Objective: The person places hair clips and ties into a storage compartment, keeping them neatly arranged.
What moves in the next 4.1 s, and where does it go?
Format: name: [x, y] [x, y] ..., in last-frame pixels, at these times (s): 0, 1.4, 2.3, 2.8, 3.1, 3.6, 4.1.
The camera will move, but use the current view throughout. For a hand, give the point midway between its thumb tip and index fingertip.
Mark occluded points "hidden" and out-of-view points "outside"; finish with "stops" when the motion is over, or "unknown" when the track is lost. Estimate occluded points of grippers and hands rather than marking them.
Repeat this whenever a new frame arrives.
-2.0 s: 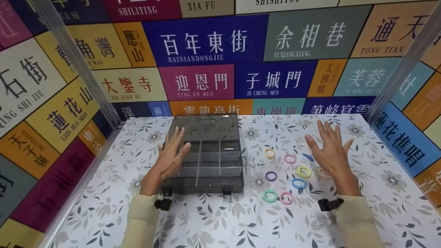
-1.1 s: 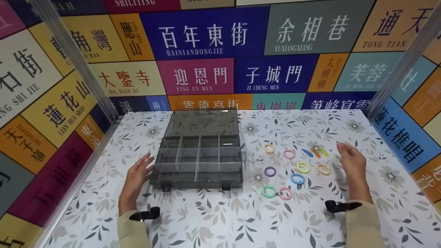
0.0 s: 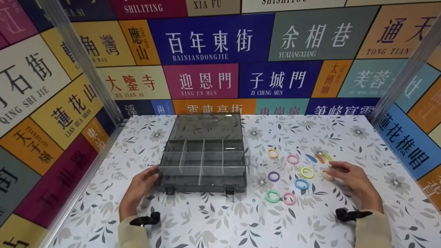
light orange hair tie: [328, 175] [328, 172] [324, 161] [315, 156] [303, 151] [287, 151] [268, 154]
right hand: [331, 163] [328, 169] [324, 158] [314, 152] [302, 149] [287, 148] [269, 152]

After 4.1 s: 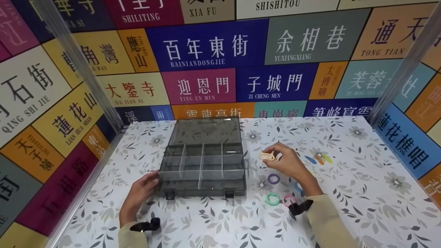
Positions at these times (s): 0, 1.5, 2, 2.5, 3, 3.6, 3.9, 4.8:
light orange hair tie: [267, 156] [224, 168] [214, 174] [208, 177] [206, 180] [207, 186] [208, 190] [208, 190]
right hand: [267, 154] [225, 167] [215, 172] [209, 175] [207, 178] [208, 178] [212, 175] [244, 151]

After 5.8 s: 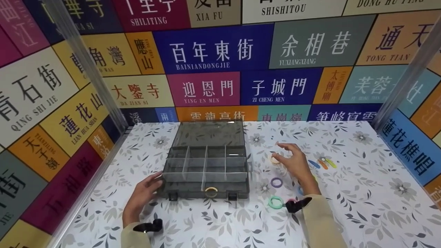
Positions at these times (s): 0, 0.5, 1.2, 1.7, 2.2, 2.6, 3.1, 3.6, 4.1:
light orange hair tie: [274, 160] [274, 160] [275, 158] [276, 158] [277, 156] [276, 154] [271, 153] [261, 156] [243, 163]
right hand: [279, 146] [281, 150] [278, 154] [279, 156] [279, 154] [278, 152] [272, 152] [262, 153] [245, 162]

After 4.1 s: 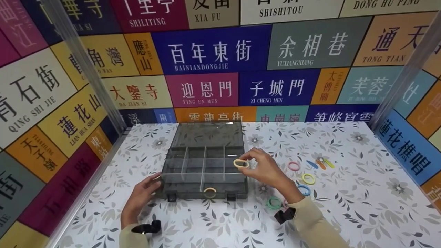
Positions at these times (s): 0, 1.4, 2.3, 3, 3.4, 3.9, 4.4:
light orange hair tie: [241, 163] [211, 182] [210, 183] [208, 187] stops
right hand: [243, 162] [213, 180] [212, 181] [213, 178] [220, 171] [243, 165] [271, 152]

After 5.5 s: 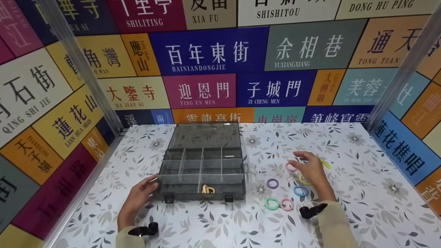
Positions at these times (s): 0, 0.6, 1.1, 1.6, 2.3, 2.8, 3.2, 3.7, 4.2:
right hand: [296, 154] [295, 159] [294, 163] [294, 164] [294, 164] [292, 166] stops

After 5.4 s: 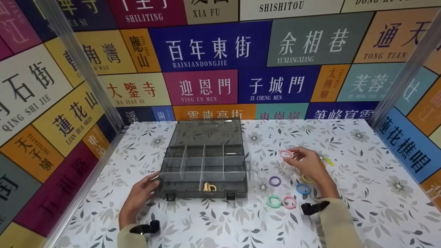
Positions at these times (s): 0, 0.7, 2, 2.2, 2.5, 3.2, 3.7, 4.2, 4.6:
light pink hair tie: [286, 154] [277, 151] [242, 166] [236, 168] [227, 171] [213, 178] [210, 180] [208, 187] [207, 187]
right hand: [289, 151] [279, 149] [245, 164] [239, 167] [230, 170] [216, 176] [213, 180] [214, 179] [222, 171]

